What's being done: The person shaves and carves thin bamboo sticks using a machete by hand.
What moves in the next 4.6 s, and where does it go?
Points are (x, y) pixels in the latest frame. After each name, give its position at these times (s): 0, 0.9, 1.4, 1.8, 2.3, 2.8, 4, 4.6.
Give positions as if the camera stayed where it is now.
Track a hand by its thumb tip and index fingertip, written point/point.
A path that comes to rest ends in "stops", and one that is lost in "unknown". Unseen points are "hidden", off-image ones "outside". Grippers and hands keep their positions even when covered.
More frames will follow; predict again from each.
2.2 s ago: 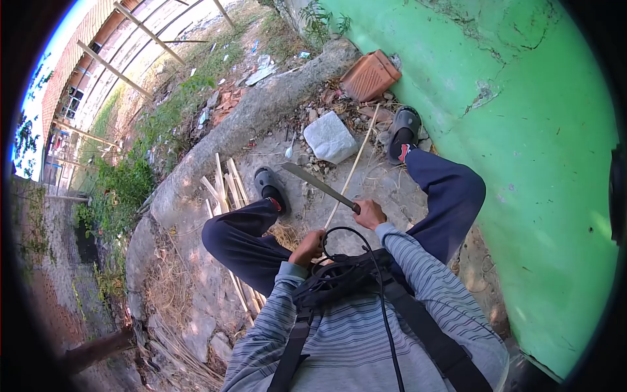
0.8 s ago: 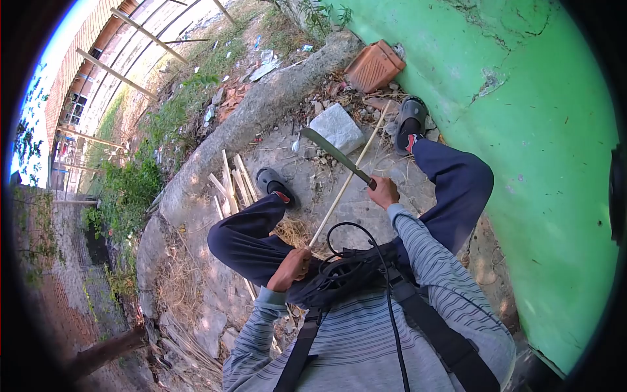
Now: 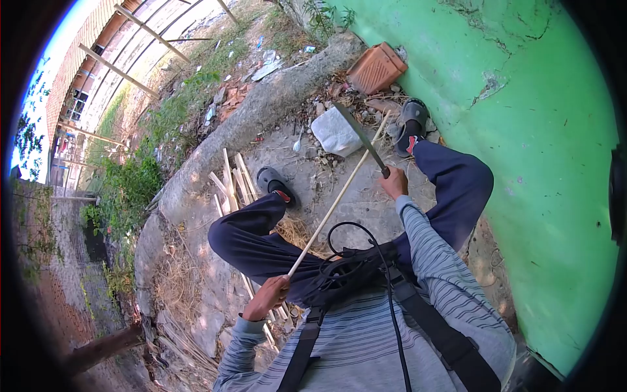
machete with dark handle: (366, 143) (364, 145) (368, 146) (363, 146) (320, 189) (332, 171) (316, 195) (328, 180)
thin bamboo stick: (338, 198) (344, 190) (341, 186) (346, 175) (341, 177) (340, 185) (338, 190) (334, 196)
left hand: (287, 274)/(281, 287) (299, 266)/(300, 279) (313, 241)/(305, 233) (326, 218)/(329, 224) (328, 209)/(329, 212) (329, 214)/(333, 214) (321, 228)/(319, 238) (315, 235)/(313, 245)
right hand: (382, 174)/(384, 173) (353, 175)/(356, 178) (352, 170)/(354, 172) (356, 177)/(357, 183) (343, 211)/(349, 210) (341, 195)/(348, 198) (344, 216)/(347, 214) (350, 205)/(354, 204)

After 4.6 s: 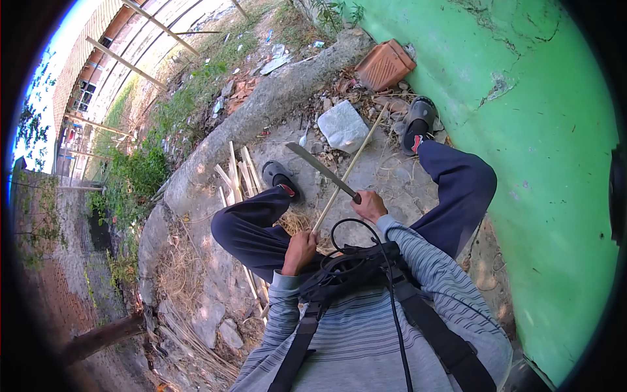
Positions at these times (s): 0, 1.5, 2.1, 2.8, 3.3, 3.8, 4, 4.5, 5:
machete with dark handle: (331, 176) (329, 170) (306, 200) (322, 175) (320, 180) (315, 184) (316, 182) (295, 202) (290, 206)
thin bamboo stick: (336, 192) (327, 191) (319, 204) (312, 208) (311, 213) (307, 213) (305, 215) (310, 199) (311, 194)
left hand: (316, 231)/(314, 241) (295, 258)/(293, 272) (310, 230)/(306, 234) (299, 237)/(295, 242) (298, 245)/(292, 253) (291, 255)/(286, 263) (286, 261)/(280, 270) (295, 242)/(292, 252) (298, 235)/(295, 243)
right hand: (352, 202)/(357, 201) (351, 198)/(357, 197) (340, 218)/(343, 213) (347, 201)/(352, 200) (347, 206)/(352, 204) (344, 205)/(347, 202) (348, 201)/(352, 197) (333, 219)/(335, 212) (333, 219)/(336, 212)

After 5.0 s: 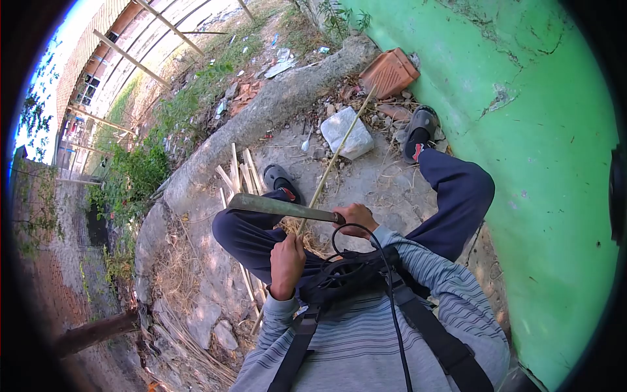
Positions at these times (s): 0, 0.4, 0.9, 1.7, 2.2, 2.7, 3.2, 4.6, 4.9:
machete with dark handle: (292, 210) (286, 214) (287, 211) (309, 191) (322, 157) (343, 155) (342, 147) (301, 144) (318, 138)
thin bamboo stick: (315, 198) (313, 196) (314, 195) (318, 204) (300, 200) (295, 177) (311, 170) (310, 161) (307, 158)
left hand: (300, 238)/(297, 246) (299, 234)/(297, 241) (307, 223)/(305, 229) (302, 234)/(300, 230) (261, 268)/(263, 252) (221, 225)/(221, 208) (249, 241)/(267, 244) (263, 242)/(268, 247) (262, 241)/(267, 245)
right hand: (334, 224)/(338, 217) (332, 227)/(334, 221) (331, 225)/(334, 218) (338, 216)/(341, 213) (348, 193)/(356, 194) (362, 192)/(371, 194) (365, 195)/(373, 198) (344, 180)/(351, 177) (352, 175)/(359, 175)

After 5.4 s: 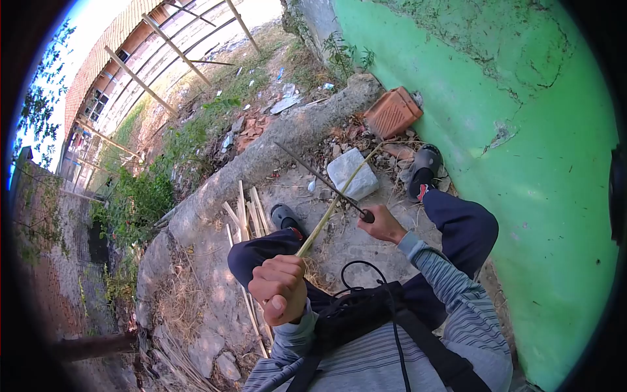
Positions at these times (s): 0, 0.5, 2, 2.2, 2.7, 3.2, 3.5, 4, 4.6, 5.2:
machete with dark handle: (328, 185) (332, 183) (345, 203) (337, 218) (338, 226) (341, 224) (357, 216) (361, 210) (362, 222) (362, 218)
thin bamboo stick: (321, 222) (319, 218) (271, 277) (288, 298) (321, 304) (321, 303) (315, 300) (307, 297) (298, 279) (325, 270)
left hand: (280, 300)/(281, 299) (277, 297)/(279, 298) (116, 387)/(148, 384) (153, 384)/(195, 374) (172, 381)/(213, 387) outside outside/(220, 390) (182, 389)/(217, 387) (196, 355)/(195, 346) (333, 264)/(326, 250)
right hand: (359, 222)/(365, 219) (359, 219)/(366, 219) (358, 235)/(367, 240) (354, 252)/(361, 252) (366, 265)/(373, 265) (369, 259)/(375, 259) (372, 248)/(377, 248) (375, 243)/(379, 243) (374, 252)/(378, 251) (376, 250)/(381, 250)

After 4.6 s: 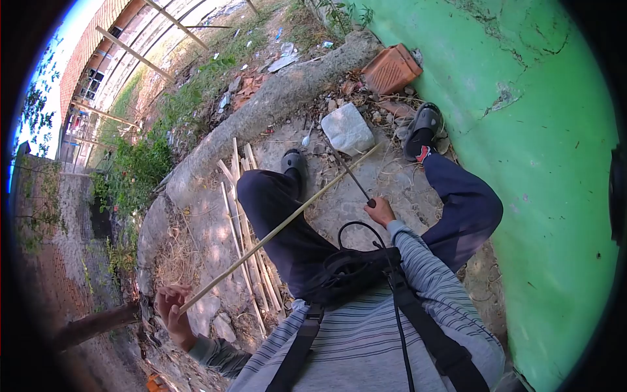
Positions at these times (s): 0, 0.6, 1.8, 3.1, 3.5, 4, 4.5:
machete with dark handle: (353, 176) (354, 172) (325, 198) (318, 205) (324, 193) (324, 189) (350, 176)
thin bamboo stick: (277, 229) (308, 222) (326, 212) (325, 211) (327, 211) (323, 212) (317, 226)
left hand: (173, 309)/(173, 301) (317, 216)/(310, 201) (320, 226)/(318, 228) (318, 225)/(316, 226) (319, 226)/(318, 228) (313, 228)/(311, 230) (308, 240)/(305, 243)
right hand: (364, 208)/(370, 208) (367, 206)/(372, 206) (350, 222)/(354, 220) (350, 224)/(352, 222) (350, 217)/(353, 215) (351, 213)/(355, 211) (366, 205)/(368, 205)

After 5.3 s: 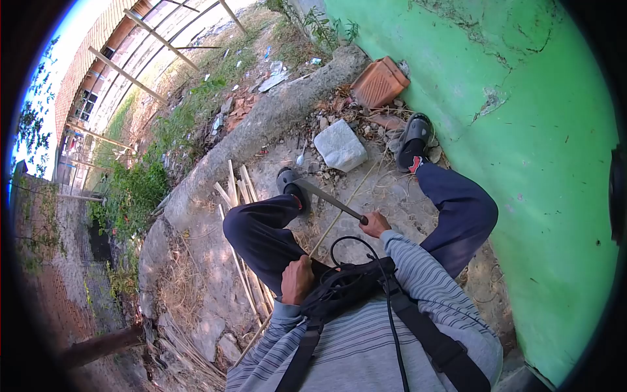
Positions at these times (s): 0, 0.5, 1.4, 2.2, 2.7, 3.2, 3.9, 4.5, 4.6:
machete with dark handle: (335, 203) (339, 200) (331, 149) (348, 125) (356, 170) (352, 161) (285, 207) (285, 209) (286, 202)
thin bamboo stick: (313, 250) (310, 256) (279, 257) (259, 248) (216, 203) (207, 197) (315, 189) (308, 184) (308, 183)
left hand: (309, 263)/(306, 266) (303, 271)/(300, 274) (260, 311)/(260, 312) (245, 328)/(245, 328) (221, 232)/(223, 233) (216, 220)/(224, 226) (300, 242)/(305, 254) (300, 226)/(304, 245) (299, 226)/(304, 245)
right hand: (363, 222)/(367, 221) (361, 221)/(364, 219) (356, 171)/(361, 168) (357, 144)/(363, 141) (355, 189)/(364, 196) (350, 180)/(359, 188) (330, 219)/(333, 206) (329, 228)/(330, 216) (328, 225)/(330, 213)

